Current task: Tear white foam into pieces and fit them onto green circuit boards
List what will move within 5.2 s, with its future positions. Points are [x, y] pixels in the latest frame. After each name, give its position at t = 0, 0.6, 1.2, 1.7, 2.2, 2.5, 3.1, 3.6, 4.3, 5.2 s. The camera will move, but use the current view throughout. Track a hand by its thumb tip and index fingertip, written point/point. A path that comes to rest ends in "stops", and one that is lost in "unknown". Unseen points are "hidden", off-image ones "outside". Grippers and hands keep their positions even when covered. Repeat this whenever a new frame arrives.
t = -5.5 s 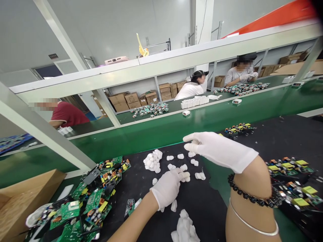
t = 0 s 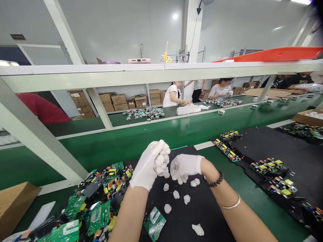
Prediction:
clump of white foam pieces: [161, 161] [173, 164] [177, 163] [171, 160] [171, 156] [173, 161] [182, 164] [164, 161] [176, 186] [174, 155]
left hand: [166, 141]/[165, 151] [175, 150]/[177, 146] [180, 146]/[181, 160] [180, 158]/[164, 138] unknown
right hand: [172, 177]/[174, 178] [180, 157]/[178, 150] [175, 162]/[168, 145] [172, 157]/[165, 149] [175, 155]/[171, 145] [183, 157]/[190, 148] [193, 162]/[188, 150] [204, 176]/[203, 176] [214, 175]/[211, 173] [206, 176]/[200, 172]

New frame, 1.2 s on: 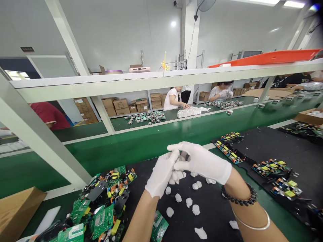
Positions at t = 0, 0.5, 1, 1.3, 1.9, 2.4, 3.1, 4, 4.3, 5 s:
clump of white foam pieces: [178, 165] [172, 162] [172, 159] [174, 163] [183, 167] [166, 164] [178, 189] [175, 158] [178, 151] [179, 148]
left hand: [180, 149]/[182, 162] [181, 160]/[165, 142] unknown
right hand: [176, 164]/[169, 148] [173, 160]/[166, 152] [176, 157]/[172, 148] [184, 159]/[189, 150] [193, 164]/[188, 153] [205, 178]/[204, 178] [215, 177]/[212, 175] [206, 178]/[201, 174] [207, 171]/[199, 161] [190, 145]/[190, 144]

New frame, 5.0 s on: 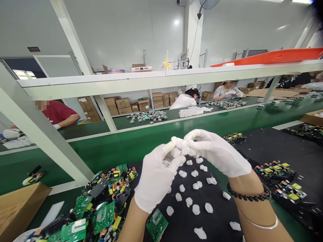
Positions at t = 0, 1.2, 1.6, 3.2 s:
clump of white foam pieces: [179, 148] [204, 141] [201, 146] [179, 156]
left hand: [183, 158]/[180, 143] [175, 195]/[183, 189] [183, 179]/[190, 173] [185, 155]/[181, 148]
right hand: [190, 145]/[191, 144] [210, 131]/[207, 129] [204, 135]/[203, 133] [189, 147]/[189, 146]

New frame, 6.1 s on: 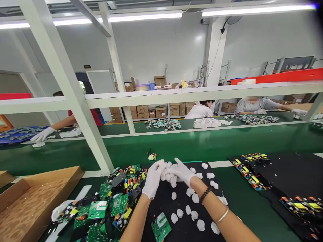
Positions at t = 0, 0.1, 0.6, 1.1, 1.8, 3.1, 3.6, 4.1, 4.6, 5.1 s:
clump of white foam pieces: [169, 173] [173, 160] [185, 154] [187, 153] [188, 152] [185, 153] [184, 154] [181, 157] [178, 160] [182, 161]
left hand: [163, 163]/[164, 161] [162, 154]/[164, 149] [170, 150]/[167, 148] [171, 166]/[168, 167] [171, 186]/[171, 186] [180, 155]/[178, 150] [179, 159]/[178, 155] [165, 168]/[168, 167] [171, 152]/[173, 157] [174, 164]/[178, 157]
right hand: [169, 166]/[169, 158] [175, 156]/[172, 154] [185, 147]/[182, 144] [188, 146]/[184, 143] [189, 145]/[188, 141] [185, 150]/[186, 137] [183, 149]/[182, 147] unknown

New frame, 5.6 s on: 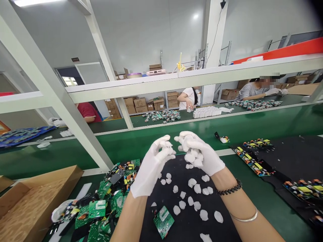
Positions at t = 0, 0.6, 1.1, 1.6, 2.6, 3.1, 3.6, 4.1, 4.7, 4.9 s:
clump of white foam pieces: [192, 153] [178, 164] [175, 167] [177, 161] [189, 163] [190, 158] [188, 161] [196, 151] [191, 156] [194, 154]
left hand: [173, 147]/[170, 137] [164, 147]/[164, 140] [161, 143]/[158, 138] [158, 145]/[158, 142] [178, 152]/[182, 146] [165, 148]/[169, 154] [176, 155]/[183, 148] [165, 149]/[169, 147] [189, 167]/[195, 148] [185, 160]/[189, 151]
right hand: [186, 144]/[181, 135] [167, 169]/[162, 140] [167, 174]/[163, 138] [168, 169]/[166, 136] [181, 143]/[173, 141] [184, 141]/[174, 141] [183, 145]/[174, 142] [194, 136]/[187, 132] [188, 138]/[185, 133] [191, 137]/[184, 131]

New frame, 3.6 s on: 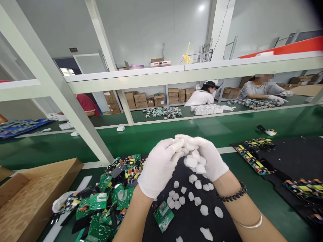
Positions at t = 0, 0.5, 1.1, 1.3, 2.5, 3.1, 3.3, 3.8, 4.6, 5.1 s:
clump of white foam pieces: [193, 157] [201, 148] [196, 152] [199, 150] [192, 153] [192, 151] [194, 154] [190, 148] [191, 151] [186, 151]
left hand: [181, 151]/[189, 143] [169, 145]/[173, 143] [194, 163]/[201, 144] [191, 156]/[194, 147] [196, 163]/[194, 156] [196, 159]/[192, 155] [190, 152]/[189, 151] [191, 165]/[181, 143] [171, 140]/[164, 130] [173, 142]/[172, 140]
right hand: [188, 141]/[178, 137] [200, 132]/[192, 128] [193, 134]/[189, 129] [197, 133]/[189, 126] [191, 134]/[188, 129] [193, 133]/[188, 130] [194, 132]/[185, 131] [194, 129]/[189, 135] [184, 141]/[179, 138] [175, 148]/[174, 140]

